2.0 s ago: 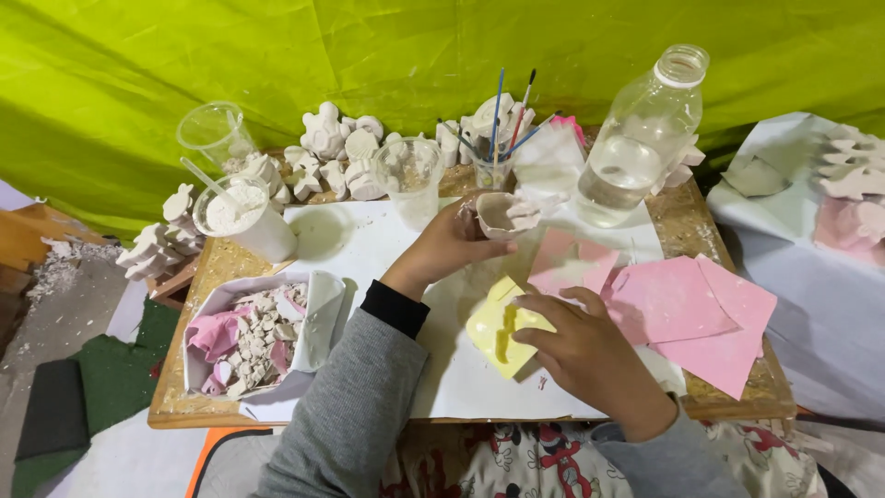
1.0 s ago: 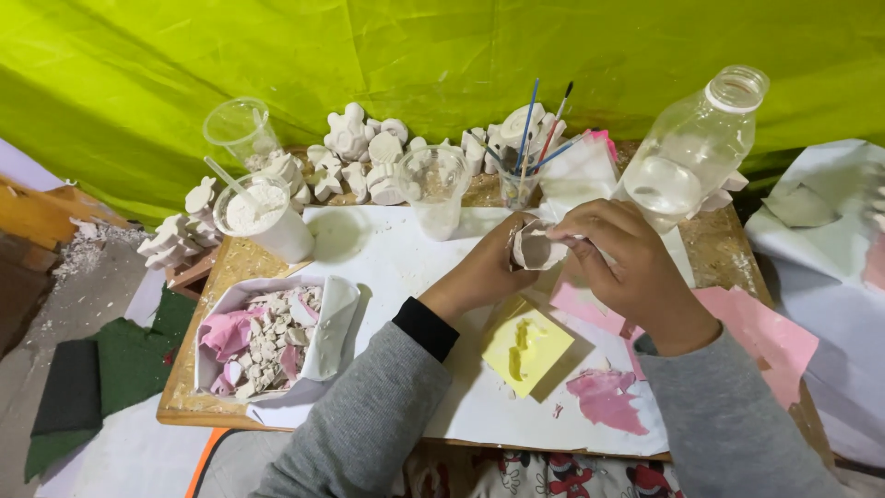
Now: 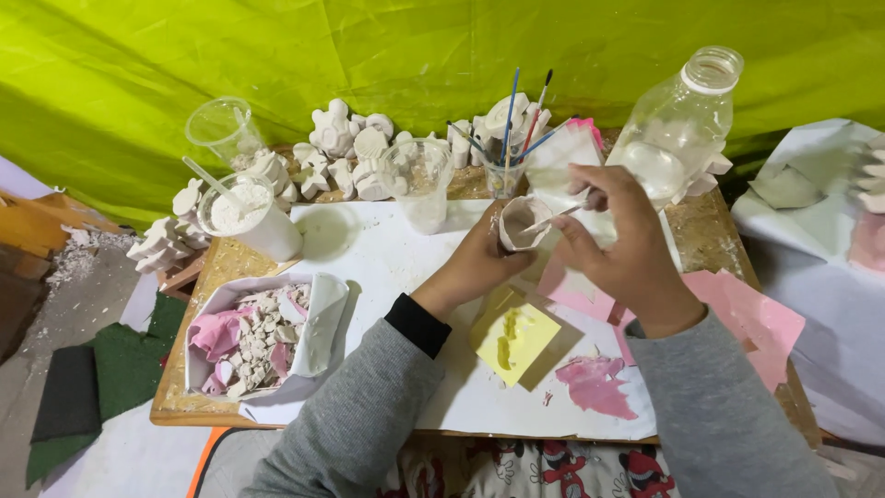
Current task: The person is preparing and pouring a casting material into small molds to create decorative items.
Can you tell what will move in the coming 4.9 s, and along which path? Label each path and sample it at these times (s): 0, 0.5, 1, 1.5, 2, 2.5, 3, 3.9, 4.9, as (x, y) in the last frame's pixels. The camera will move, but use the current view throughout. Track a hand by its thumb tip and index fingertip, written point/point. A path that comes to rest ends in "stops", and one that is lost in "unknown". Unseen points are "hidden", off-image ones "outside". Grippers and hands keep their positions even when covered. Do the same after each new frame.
clear water bottle: (671, 134) (661, 143) (642, 161) (655, 165) (655, 164) (656, 166) (641, 169) (677, 151) (677, 143)
clear plastic stirring spoon: (556, 219) (524, 205) (524, 205) (524, 205) (524, 205) (524, 205) (524, 205) (524, 205) (544, 233)
left hand: (531, 253)/(532, 209) (530, 247)/(526, 198) (531, 245)/(529, 196) (530, 244)/(525, 190) (530, 242)/(524, 192) (528, 244)/(523, 195) (529, 244)/(520, 195) (543, 259)/(536, 214) (545, 283)/(545, 235)
right hand: (557, 217)/(573, 171) (608, 174)/(688, 130) (602, 178)/(691, 135) (630, 164)/(654, 147) (641, 164)/(647, 149) (650, 159)/(639, 155) (619, 168)/(640, 142) (624, 172)/(717, 129) (573, 210)/(570, 211)

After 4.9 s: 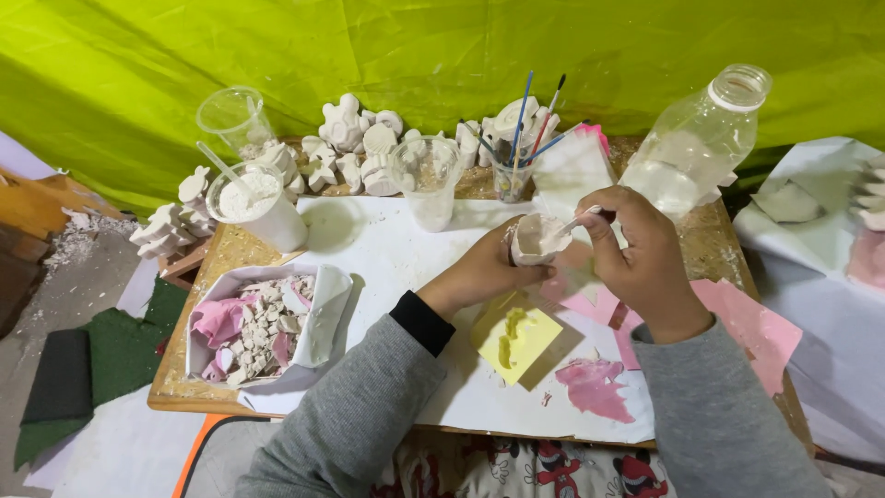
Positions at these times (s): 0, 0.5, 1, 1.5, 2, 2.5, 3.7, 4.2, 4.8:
small plaster-coated mixing cup: (535, 241) (528, 236) (532, 239) (534, 242) (531, 240) (525, 247) (521, 260) stops
clear plastic stirring spoon: (571, 225) (566, 231) (566, 233) (560, 231) (553, 228) (552, 227) (549, 237) (546, 236) (524, 227)
clear plastic cup with plaster residue: (427, 181) (427, 181) (427, 181) (427, 181) (427, 181) (427, 181) (427, 181) (426, 178) (472, 202)
left hand: (552, 284)/(554, 237) (551, 273)/(549, 228) (544, 279)/(547, 233) (545, 282)/(549, 232) (545, 278)/(544, 234) (535, 279)/(528, 235) (434, 240)/(401, 257) (464, 215)/(423, 167) (478, 215)/(449, 168)
right hand: (586, 212)/(583, 212) (580, 214)/(577, 215) (563, 226)/(563, 225) (559, 225)/(559, 224) (558, 221)/(558, 221) (551, 224)/(550, 210) (549, 230)/(539, 230) (547, 232)/(547, 211) (524, 258)/(537, 223)

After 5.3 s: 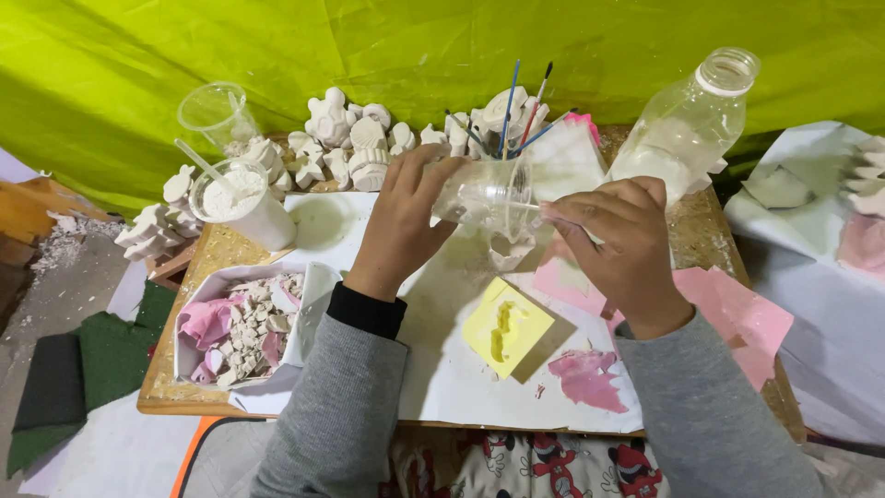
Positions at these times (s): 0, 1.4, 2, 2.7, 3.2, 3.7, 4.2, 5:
clear plastic stirring spoon: (519, 205) (539, 207) (548, 204) (551, 198) (551, 195) (577, 201) (630, 184) (635, 179)
left hand: (452, 211)/(463, 161) (441, 232)/(435, 165) (456, 225)/(444, 141) (456, 221)/(429, 149) (450, 220)/(424, 157) (447, 209)/(428, 154) (454, 213)/(433, 155) (473, 216)/(464, 155)
right hand: (549, 213)/(546, 211) (573, 203)/(570, 206) (579, 205)/(577, 205) (590, 195)/(591, 196) (588, 197)/(587, 195) (646, 196)/(644, 197) (708, 180)/(706, 183) (710, 175)/(709, 180)

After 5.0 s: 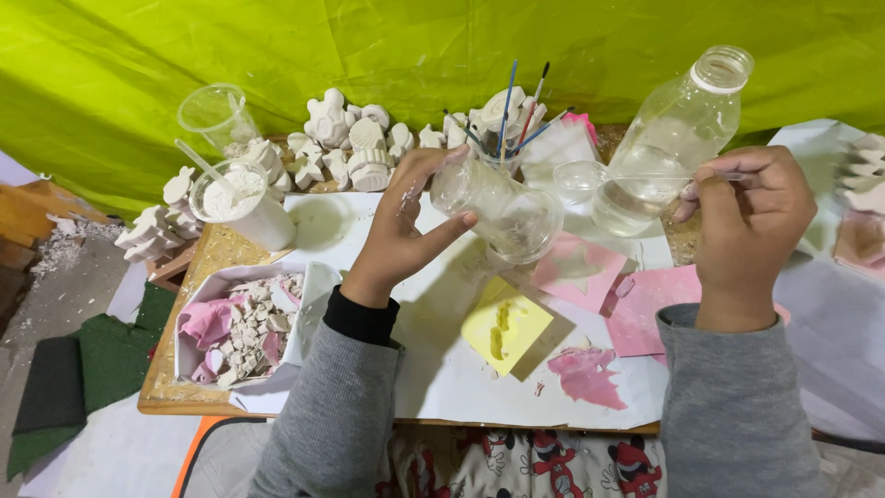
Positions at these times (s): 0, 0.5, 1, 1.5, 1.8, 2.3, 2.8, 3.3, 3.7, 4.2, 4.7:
clear plastic stirring spoon: (636, 176) (639, 170) (640, 166) (622, 150) (594, 164) (619, 146) (537, 221) (537, 220) (535, 223) (550, 216) (535, 215)
clear plastic cup with plaster residue: (496, 205) (493, 199) (443, 136) (484, 160) (455, 152) (413, 172) (432, 187) (358, 153) (360, 155) (156, 258) (161, 232)
left hand: (475, 213)/(466, 152) (463, 206)/(449, 143) (408, 185)/(376, 146) (468, 221)/(457, 204) (434, 215)/(427, 148) (427, 215)/(383, 167) (446, 235)/(424, 187) (394, 190)/(353, 156) (390, 194)/(353, 165) (222, 285)/(200, 260) (201, 264)/(174, 245)
right hand: (711, 172)/(710, 176) (716, 168)/(719, 174) (722, 157)/(730, 169) (710, 174)/(715, 177) (669, 182)/(671, 185) (701, 168)/(706, 171) (541, 228)/(559, 183) (572, 208)/(586, 168) (571, 211)/(581, 172) (591, 201)/(610, 155) (575, 198)/(590, 154)

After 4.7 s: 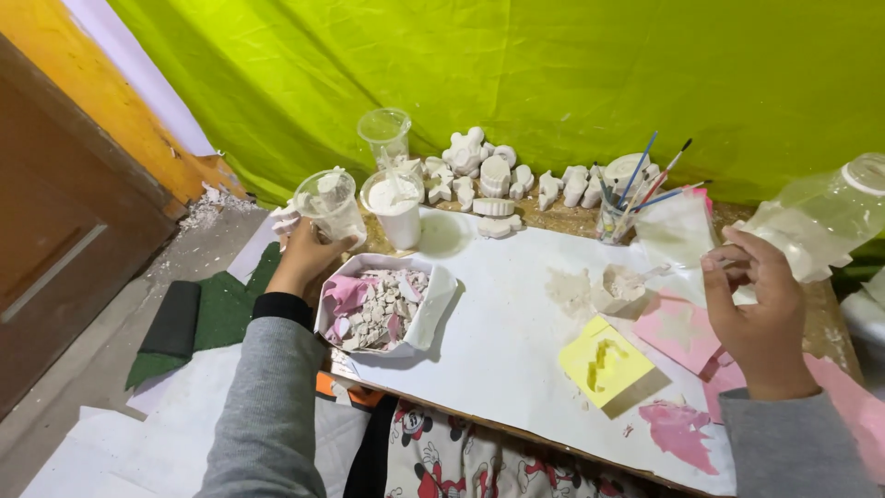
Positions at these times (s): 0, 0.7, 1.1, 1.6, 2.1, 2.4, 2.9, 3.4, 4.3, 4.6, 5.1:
clear plastic cup with plaster residue: (333, 208) (355, 197) stops
plastic cup of white plaster powder: (394, 209) (394, 209) (416, 195) (416, 207) (497, 218) (531, 231) (528, 234) (528, 236) (570, 273) stops
clear plastic powder spoon: (390, 174) (390, 174) (415, 171) (412, 178) (494, 183) (539, 198) (538, 201) (538, 207) (614, 259) (625, 259) (632, 256)
left hand: (356, 240)/(336, 220) (348, 253)/(326, 219) (416, 213)/(411, 195) (417, 209)/(407, 205) (493, 230)/(486, 225) (524, 247)/(519, 241) (555, 269)/(486, 210) (562, 257)/(510, 211) (589, 308)/(557, 238) stops
right hand: (708, 265)/(732, 231) (726, 259)/(747, 229) (723, 265)/(739, 233) (670, 273)/(669, 266) (666, 278)/(661, 275) (660, 277)/(656, 278) (658, 275)/(656, 273) (675, 266)/(692, 241) (612, 261)/(603, 258) (663, 245)/(641, 251) (666, 244)/(649, 253)

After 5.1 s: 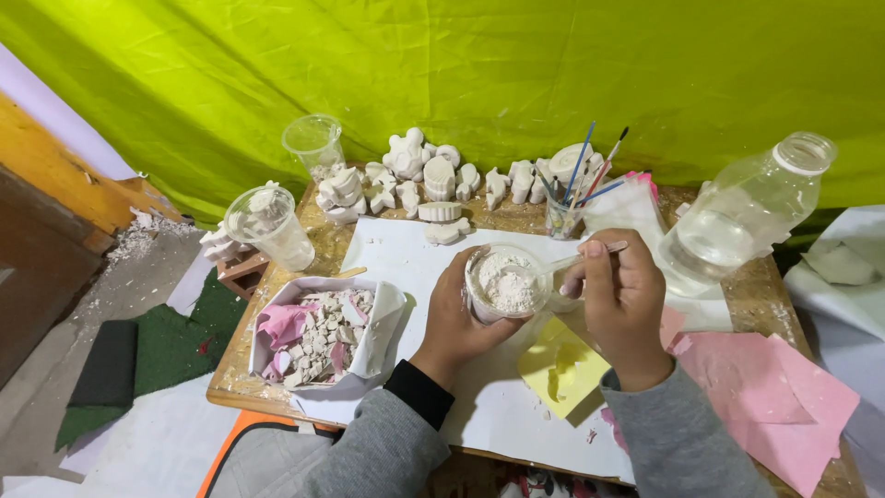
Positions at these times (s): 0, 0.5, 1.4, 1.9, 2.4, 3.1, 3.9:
clear plastic stirring spoon: (603, 281) (603, 281) (597, 278) (594, 276) (589, 270) (583, 271) (593, 275)
plastic cup of white plaster powder: (506, 284) (507, 282) (512, 281) (453, 249) (460, 251) stops
clear plastic powder spoon: (563, 263) (608, 245) (585, 259) (483, 208) (494, 206) stops
left hand: (528, 318)/(484, 246) (528, 315)/(482, 250) (531, 313)/(486, 251) (487, 263)/(421, 232) (488, 271)/(407, 244) (590, 330)/(561, 272) (574, 324)/(560, 282)
right hand: (597, 245)/(583, 255) (671, 224)/(658, 230) (646, 245)/(624, 258) (602, 276)/(596, 258) (584, 261)/(580, 258) (581, 262)/(578, 260) (592, 268)/(580, 265)

